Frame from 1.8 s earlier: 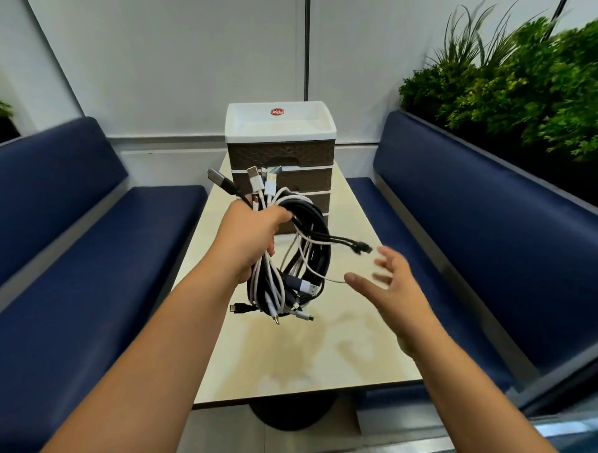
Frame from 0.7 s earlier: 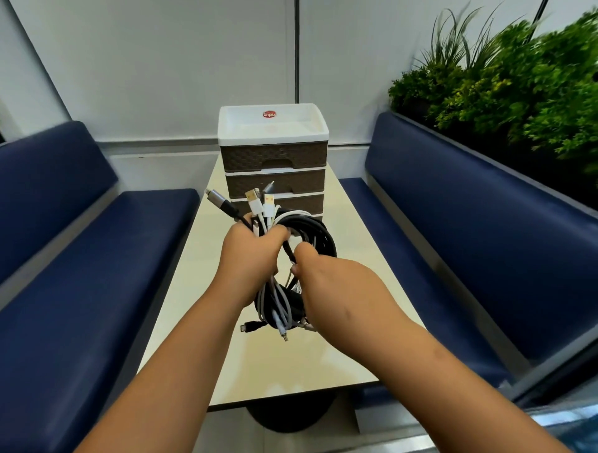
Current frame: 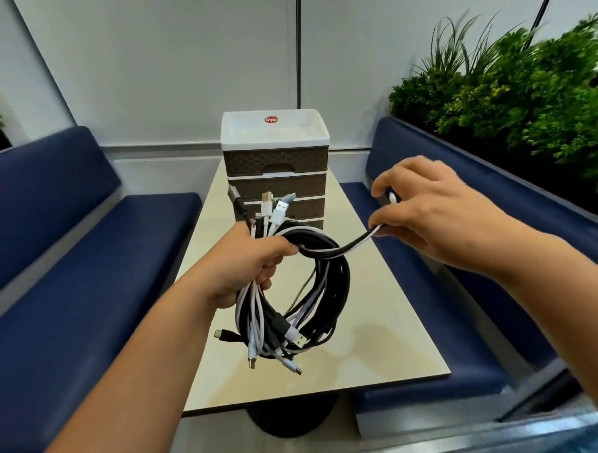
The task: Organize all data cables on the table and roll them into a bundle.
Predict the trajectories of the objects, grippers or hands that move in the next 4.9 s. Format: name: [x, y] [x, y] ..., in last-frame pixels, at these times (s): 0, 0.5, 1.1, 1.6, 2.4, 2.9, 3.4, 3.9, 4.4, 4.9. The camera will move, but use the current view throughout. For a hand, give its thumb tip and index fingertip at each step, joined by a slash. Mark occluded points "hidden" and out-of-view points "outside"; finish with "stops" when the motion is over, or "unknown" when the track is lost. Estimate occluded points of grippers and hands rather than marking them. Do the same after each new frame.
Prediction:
bundle of black and white data cables: [292, 288] [309, 287] [315, 293] [299, 317] [293, 346] [287, 346] [287, 349] [288, 348] [285, 342] [293, 343]
left hand: [293, 248]/[276, 248] [313, 245]/[289, 248] [313, 252]/[296, 255] [302, 263]/[292, 277] [295, 278]/[294, 316] [283, 316]/[281, 322] [278, 317]/[266, 314] [282, 317]/[270, 304] [283, 332]/[261, 313] [283, 336]/[266, 312]
right hand: [383, 234]/[376, 226] [337, 257]/[326, 255] [362, 263]/[317, 265] [315, 276]/[325, 296] [302, 302]/[309, 321] [295, 296]/[289, 312] [292, 294]/[291, 323] [291, 297]/[304, 317] [287, 307]/[285, 291] [297, 306]/[306, 314]

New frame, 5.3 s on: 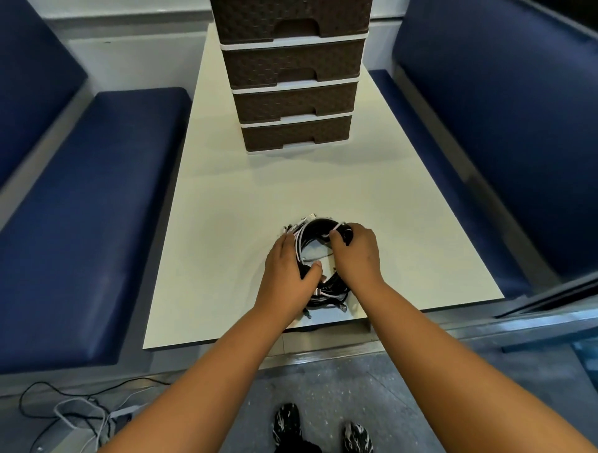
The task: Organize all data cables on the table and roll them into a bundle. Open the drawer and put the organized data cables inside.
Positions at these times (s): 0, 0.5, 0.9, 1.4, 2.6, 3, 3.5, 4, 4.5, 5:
brown woven-pattern plastic drawer: [297, 133] [297, 133] [297, 133] [297, 133] [300, 132] [305, 145] [302, 151] stops
left hand: [316, 262]/[301, 233] [310, 255]/[307, 223] [311, 234]/[303, 208] [303, 200]/[296, 189] [310, 1]/outside [310, 4]/outside [309, 1]/outside [318, 199]/[298, 174] [312, 239]/[303, 225] [310, 228]/[301, 226]
right hand: [333, 230]/[338, 233] [344, 234]/[350, 230] [340, 226]/[362, 210] [329, 204]/[347, 187] [301, 129]/[296, 133] [300, 153]/[291, 155] [307, 167]/[298, 165] [369, 227]/[348, 216] [378, 241]/[367, 241] [336, 223]/[354, 236]

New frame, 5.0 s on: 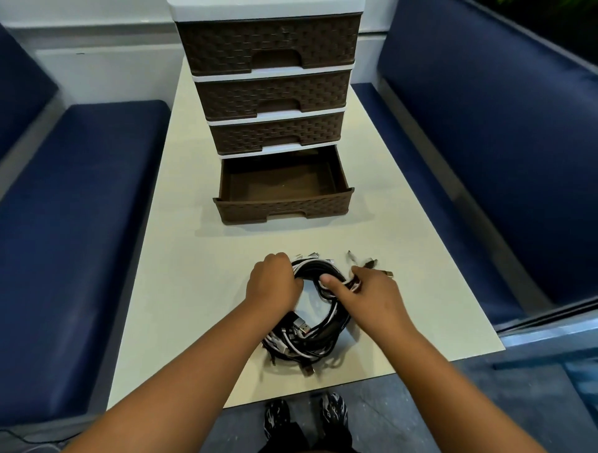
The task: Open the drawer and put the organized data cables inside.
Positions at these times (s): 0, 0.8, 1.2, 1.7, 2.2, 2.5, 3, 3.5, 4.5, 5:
bundle of black and white data cables: [308, 311] [292, 302] [291, 291] [291, 190] [286, 176] [287, 196] [285, 190] [283, 179] [277, 169] [277, 169]
left hand: [296, 273]/[286, 271] [290, 275]/[278, 260] [290, 256]/[283, 239] [286, 151]/[273, 139] [276, 148]/[262, 146] [287, 175]/[271, 185] [267, 183]/[273, 187] [262, 176]/[258, 181] [232, 209]/[221, 196] [239, 201]/[229, 191]
right hand: [324, 274]/[344, 284] [304, 275]/[314, 261] [310, 269]/[315, 267] [306, 167]/[307, 165] [293, 157]/[295, 155] [294, 180]/[300, 177] [290, 157]/[290, 170] [313, 148]/[312, 166] [330, 197]/[345, 177] [339, 179]/[348, 162]

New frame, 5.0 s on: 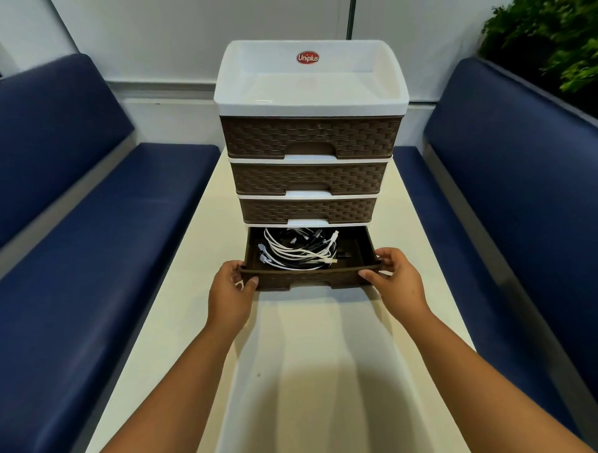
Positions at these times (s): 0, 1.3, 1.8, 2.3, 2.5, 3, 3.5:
brown woven-pattern plastic drawer: [308, 262] [309, 254] [308, 253] [311, 249] [309, 246] [308, 238] [309, 240]
left hand: [254, 277]/[246, 265] [255, 263]/[247, 252] [257, 260]/[249, 250] [258, 254]/[242, 238] [258, 245]/[237, 226] [259, 233]/[249, 222] [255, 236]/[248, 224]
right hand: [363, 269]/[375, 251] [303, 252]/[313, 232] [345, 233]/[341, 236] [356, 252]/[377, 225] [352, 245]/[363, 214] [352, 231]/[363, 215] [351, 238]/[363, 219]

